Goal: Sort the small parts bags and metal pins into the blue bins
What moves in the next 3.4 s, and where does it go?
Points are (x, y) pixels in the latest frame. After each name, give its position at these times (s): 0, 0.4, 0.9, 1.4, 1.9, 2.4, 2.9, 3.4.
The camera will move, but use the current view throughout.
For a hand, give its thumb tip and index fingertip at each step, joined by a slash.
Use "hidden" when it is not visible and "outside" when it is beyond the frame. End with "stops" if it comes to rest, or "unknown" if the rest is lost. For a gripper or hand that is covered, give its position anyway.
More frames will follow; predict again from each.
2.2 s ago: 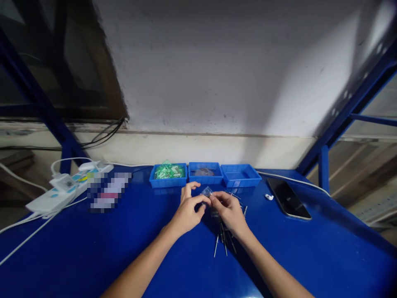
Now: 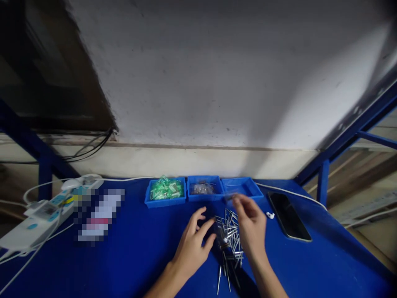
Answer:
small clear parts bag: hidden (216, 229) (224, 223) hidden hidden hidden hidden hidden
small clear parts bag: hidden hidden (206, 237) (208, 239) (208, 245) (219, 190) hidden hidden
left hand: (211, 236)/(215, 223) (206, 238)/(209, 236) (206, 243)/(212, 237) (207, 246)/(205, 234) (199, 255)/(205, 251) (244, 286)/(234, 244) (180, 205)/(172, 193) (200, 223)/(204, 216)
right hand: (236, 202)/(234, 200) (222, 215)/(222, 201) (239, 224)/(236, 223) (233, 228)/(233, 215) (213, 254)/(208, 248) (232, 200)/(230, 186) (235, 214)/(236, 198) (240, 225)/(240, 209)

